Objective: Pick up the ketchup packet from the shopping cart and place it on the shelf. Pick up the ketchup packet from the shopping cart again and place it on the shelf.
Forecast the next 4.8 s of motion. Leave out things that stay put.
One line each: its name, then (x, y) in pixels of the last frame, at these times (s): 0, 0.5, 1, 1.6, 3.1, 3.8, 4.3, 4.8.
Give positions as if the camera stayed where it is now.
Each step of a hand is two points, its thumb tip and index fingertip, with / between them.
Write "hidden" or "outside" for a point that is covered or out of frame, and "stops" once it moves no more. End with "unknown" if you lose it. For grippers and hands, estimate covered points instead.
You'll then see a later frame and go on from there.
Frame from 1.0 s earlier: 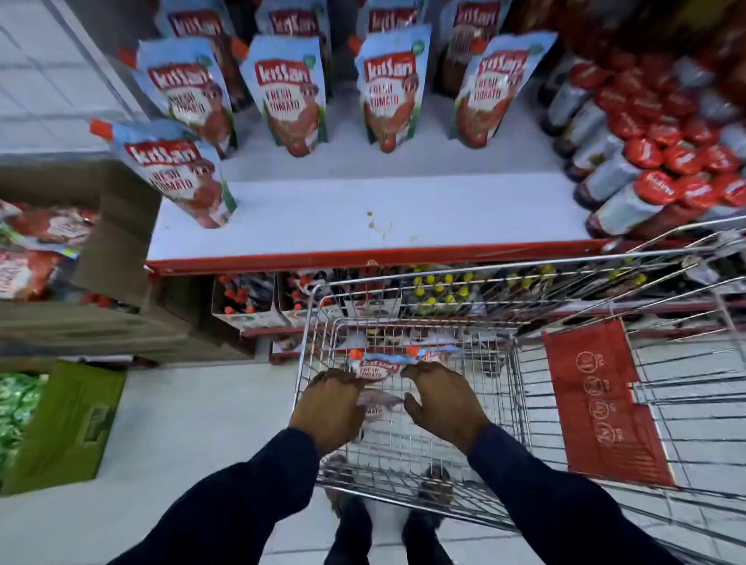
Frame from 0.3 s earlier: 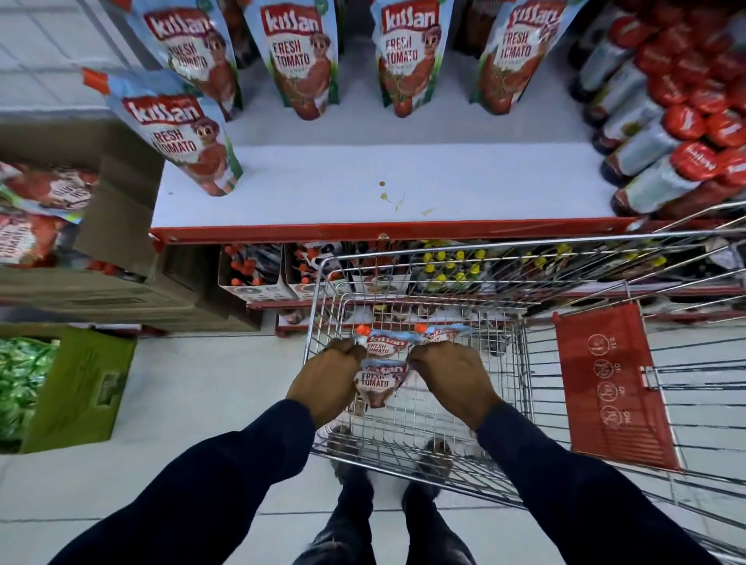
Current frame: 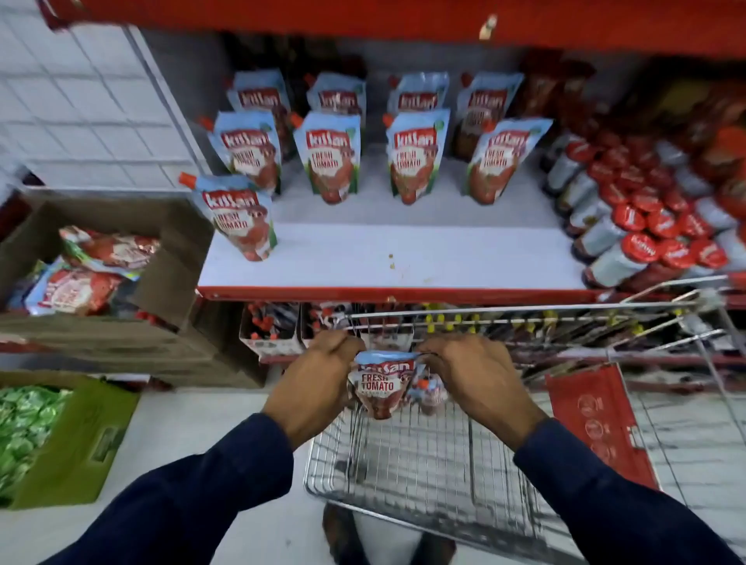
Kissan tomato ketchup pouch: (382, 383) (332, 255) (325, 216) (326, 223) (321, 219) stops
Kissan tomato ketchup pouch: (388, 400) (388, 400) hidden hidden (391, 399) (413, 327) (436, 221) (429, 216)
left hand: (338, 377)/(364, 349) (294, 222)/(300, 202) (292, 183)/(307, 165) (295, 189)/(304, 174) (359, 390)/(372, 388) (387, 305)/(395, 295) (411, 189)/(418, 180) (405, 187)/(413, 181)
right hand: (427, 357)/(420, 358) (367, 199)/(370, 200) (354, 169)/(359, 173) (352, 180)/(355, 178) (429, 394)/(417, 395) (452, 297)/(443, 288) (476, 184)/(472, 184) (465, 184)/(460, 183)

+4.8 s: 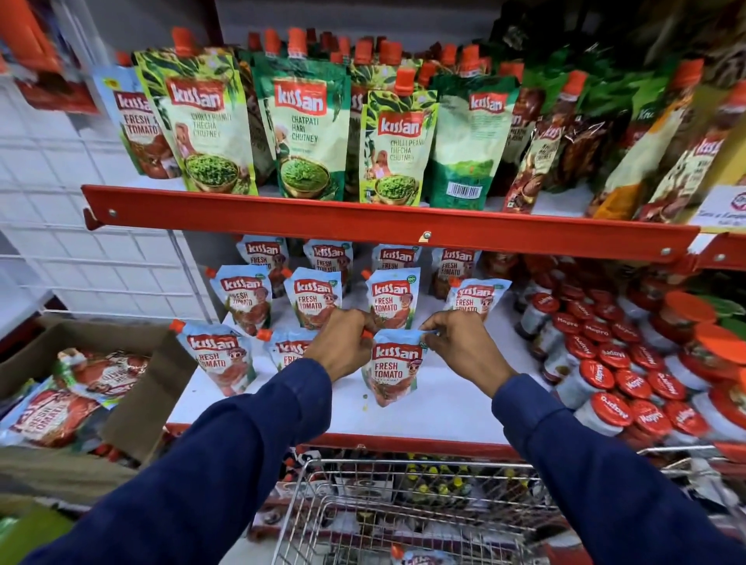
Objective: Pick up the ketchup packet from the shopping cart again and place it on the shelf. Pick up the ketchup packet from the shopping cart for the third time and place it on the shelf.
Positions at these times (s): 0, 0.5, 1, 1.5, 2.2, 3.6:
Kissan tomato ketchup pouch: (424, 558) (424, 558) (424, 558) (424, 558) outside (496, 380)
left hand: (368, 340)/(377, 335) (373, 345)/(377, 334) (394, 453)/(398, 391) outside/(405, 520) (385, 558)/(404, 540) (463, 356)/(473, 351)
right hand: (426, 338)/(422, 337) (423, 345)/(421, 343) (436, 461)/(439, 397) outside/(453, 514) (464, 550)/(449, 549) (534, 350)/(526, 355)

